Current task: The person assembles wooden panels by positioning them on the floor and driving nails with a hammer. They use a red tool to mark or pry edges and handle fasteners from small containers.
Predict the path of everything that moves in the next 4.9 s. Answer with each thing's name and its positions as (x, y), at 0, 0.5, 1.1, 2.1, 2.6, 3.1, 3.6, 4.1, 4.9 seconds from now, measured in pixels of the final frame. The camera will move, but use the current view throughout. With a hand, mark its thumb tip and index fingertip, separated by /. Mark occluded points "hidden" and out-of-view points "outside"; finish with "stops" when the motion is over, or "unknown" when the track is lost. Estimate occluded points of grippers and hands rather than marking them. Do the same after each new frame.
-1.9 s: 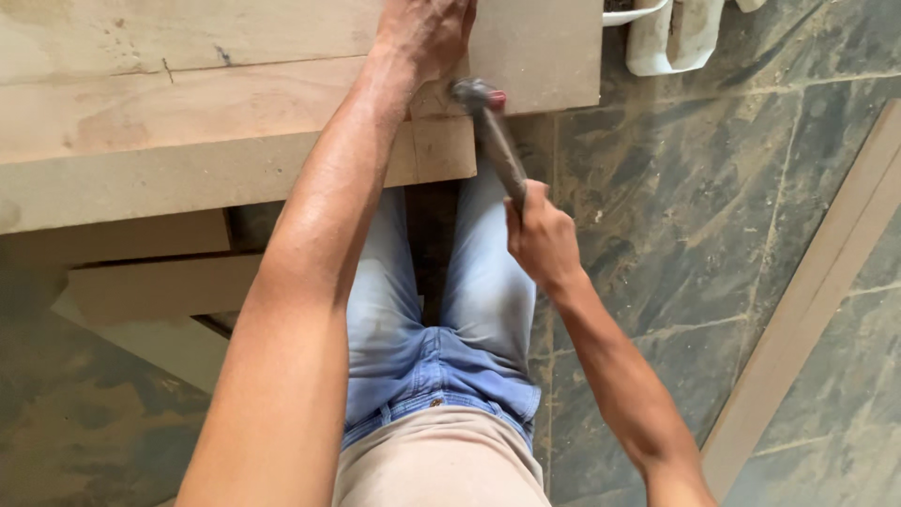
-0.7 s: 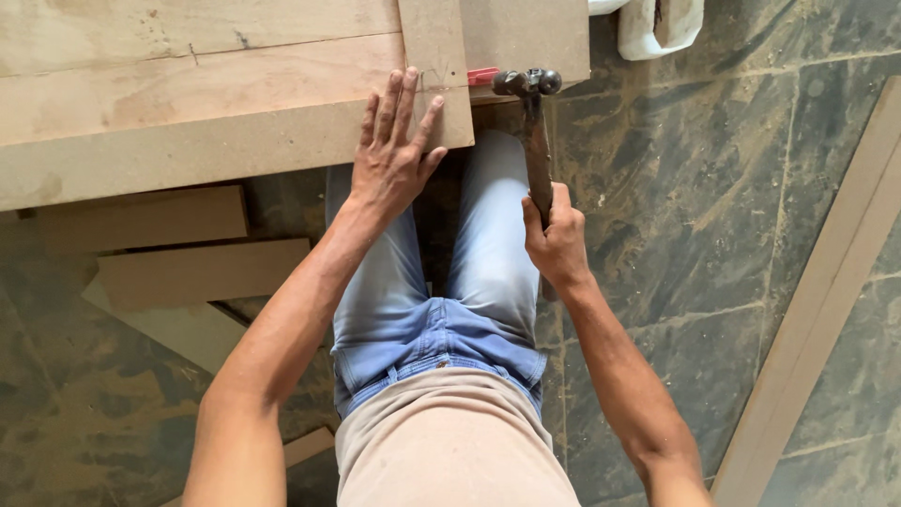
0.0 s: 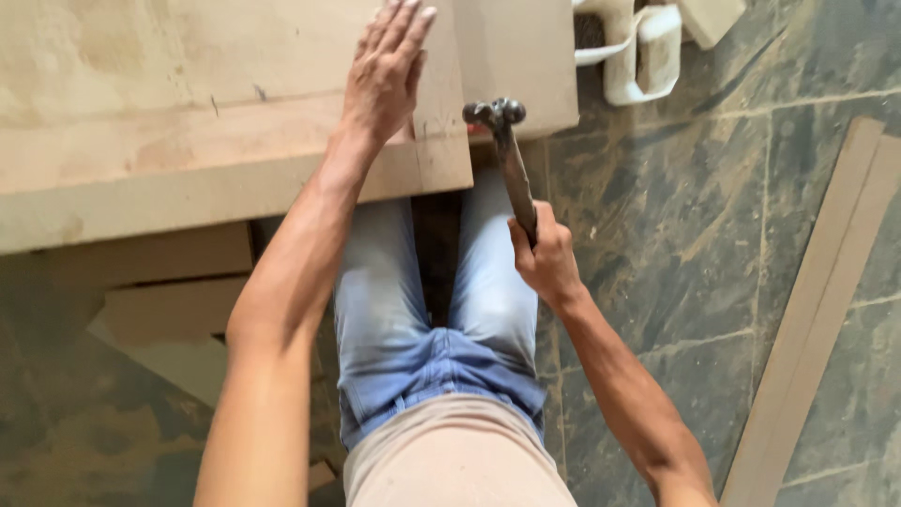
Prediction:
ball-peen hammer: (515, 177) (467, 153) (635, 246) (513, 186) (471, 161) (567, 199) (554, 222) stops
left hand: (421, 53)/(428, 14) (447, 19)/outside (448, 21)/outside (445, 21)/outside unknown
right hand: (511, 217)/(523, 206) (493, 199)/(504, 190) (529, 235)/(546, 217) (486, 214)/(490, 207) (482, 199)/(494, 185) (549, 231)/(563, 230) (551, 189)/(564, 168) (436, 115)/(401, 132) (439, 23)/(404, 22)

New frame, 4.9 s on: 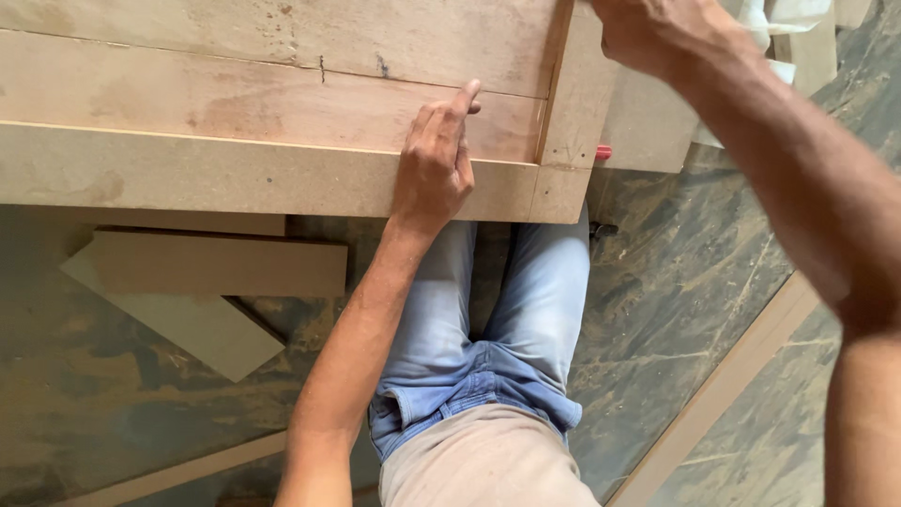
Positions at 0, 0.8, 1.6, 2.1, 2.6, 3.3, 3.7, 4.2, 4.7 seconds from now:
small nails: hidden hidden hidden hidden hidden hidden hidden (705, 58) (784, 14)
left hand: (456, 133)/(471, 79) (451, 128)/(465, 78) (449, 135)/(470, 84) (572, 85)/(593, 40) (719, 8)/outside (704, 79)/(730, 29) (704, 79)/(729, 28) (707, 73)/(725, 24) (692, 83)/(703, 36)
right hand: (619, 52)/(573, 31) (515, 124)/(549, 79) (515, 109)/(548, 66) (641, 77)/(690, 31) outside (741, 56)/(751, 43) (666, 59)/(663, 59) (703, 58)/(706, 60) (789, 13)/(786, 23)

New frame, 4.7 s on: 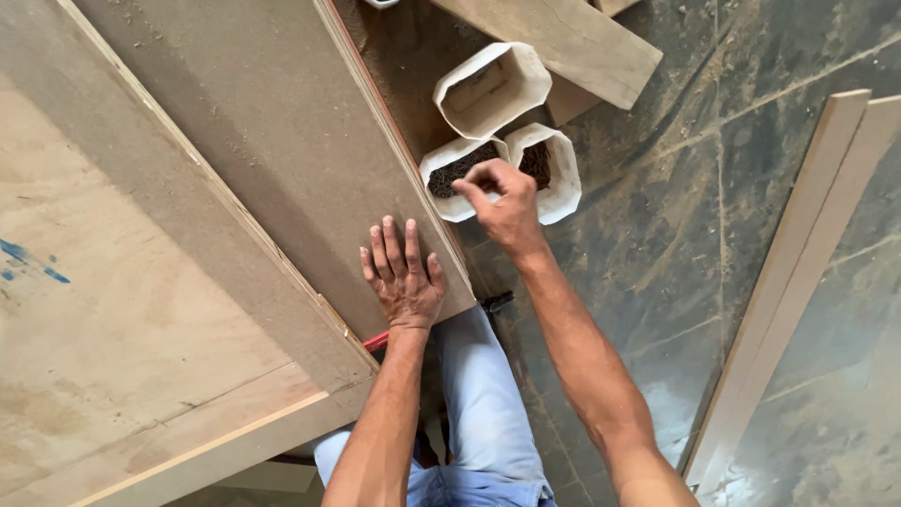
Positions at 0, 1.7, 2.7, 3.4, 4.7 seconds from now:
red utility knife: (376, 341) (376, 341) (376, 341) (376, 341) (360, 288)
small nails: (459, 184) (471, 289) hidden hidden hidden
left hand: (432, 254)/(411, 224) (461, 314)/(437, 302) outside/(269, 503) (251, 455)/(254, 452) (368, 342)/(360, 339)
right hand: (461, 184)/(468, 187) (480, 294)/(477, 287) (392, 428)/(403, 392) (361, 399)/(379, 373) (361, 304)/(348, 285)

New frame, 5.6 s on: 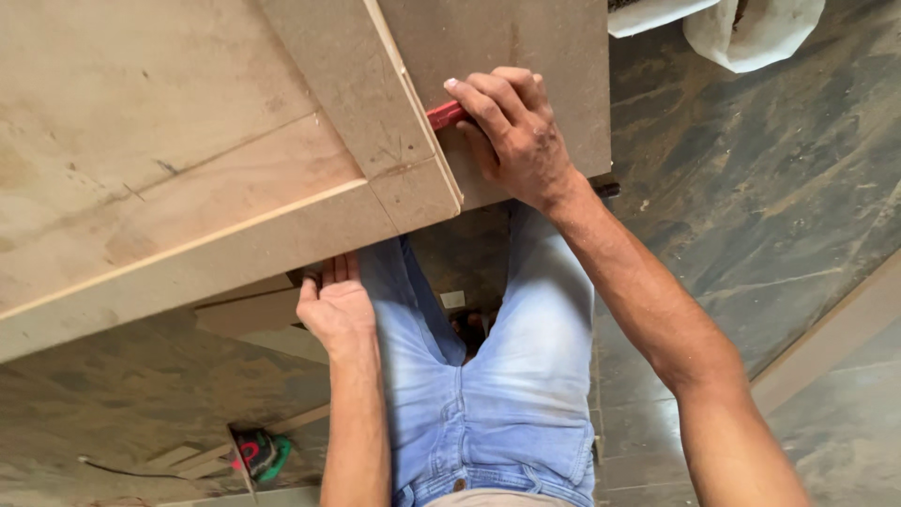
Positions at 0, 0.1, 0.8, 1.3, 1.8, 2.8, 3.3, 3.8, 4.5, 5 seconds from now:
ball-peen hammer: (607, 192) (607, 192) (607, 192) (607, 192) (607, 192) (607, 192) (607, 192) (607, 192) (604, 210) (602, 222)
red utility knife: (446, 114) (447, 118) (441, 118) (467, 203) (464, 192) (458, 193) (455, 167) (461, 216) (455, 178) (455, 178)
framed plywood panel: (197, 141) (208, 152) (215, 138) (215, 140) (217, 137) (219, 145) (200, 145) (188, 136) (214, 152) (214, 152)
left hand: (308, 278)/(318, 254) (302, 282)/(312, 265) (306, 264)/(306, 242) (305, 264)/(306, 234) (303, 269)/(309, 243) (303, 265)/(310, 240) (300, 265)/(308, 241) (302, 262)/(309, 237) (333, 283)/(346, 280) unknown
right hand: (463, 123)/(455, 86) (465, 123)/(453, 86) (465, 121)/(452, 96) (466, 212)/(481, 204) (466, 203)/(476, 157) (485, 235)/(496, 228) (468, 211)/(480, 166) (459, 212)/(469, 165) (493, 220)/(513, 185) (587, 257)/(608, 242)

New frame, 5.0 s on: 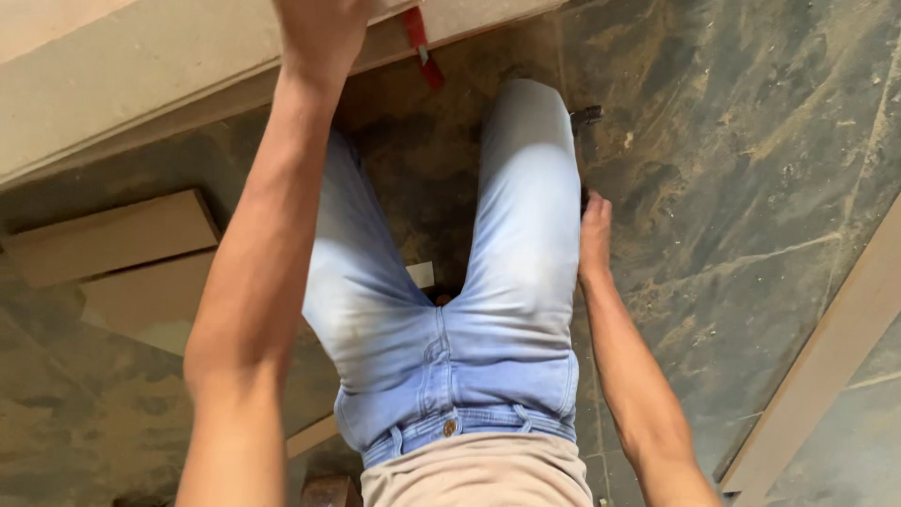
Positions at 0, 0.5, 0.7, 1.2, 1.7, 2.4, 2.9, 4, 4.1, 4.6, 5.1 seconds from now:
ball-peen hammer: (583, 176) (604, 175) (652, 124) (544, 61) outside outside outside outside (527, 9) outside outside
right hand: (571, 207)/(592, 187) (589, 199)/(599, 194) (619, 158)/(659, 136) (543, 142)/(561, 95) (518, 75)/(541, 33) (520, 57)/(546, 3) (497, 70)/(515, 33) (592, 128)/(608, 116) (491, 84)/(519, 49) (476, 67)/(493, 27) (489, 85)/(518, 57)

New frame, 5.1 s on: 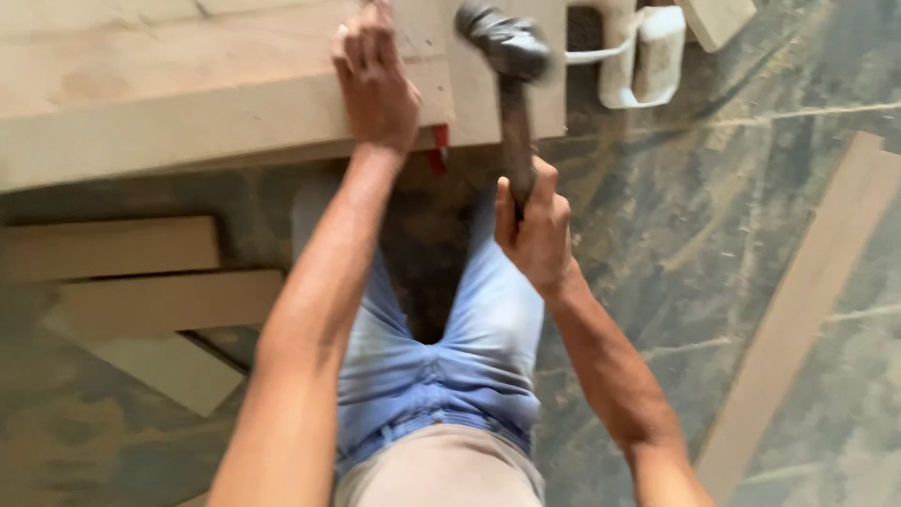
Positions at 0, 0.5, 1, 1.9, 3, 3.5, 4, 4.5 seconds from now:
ball-peen hammer: (515, 130) (507, 120) (586, 239) (573, 226) stops
left hand: (391, 63)/(381, 1) (393, 68)/(382, 19) (450, 139)/(439, 126) (532, 179)/(517, 193) (433, 329)/(428, 232) (501, 294)/(498, 239) (447, 306)/(447, 309) (413, 291)/(412, 267)
right hand: (508, 183)/(527, 171) (510, 178)/(525, 160) (572, 253)/(596, 247) (591, 157)/(601, 149) (423, 387)/(412, 305) (518, 293)/(458, 240) (472, 251)/(455, 254) (434, 278)/(413, 272)

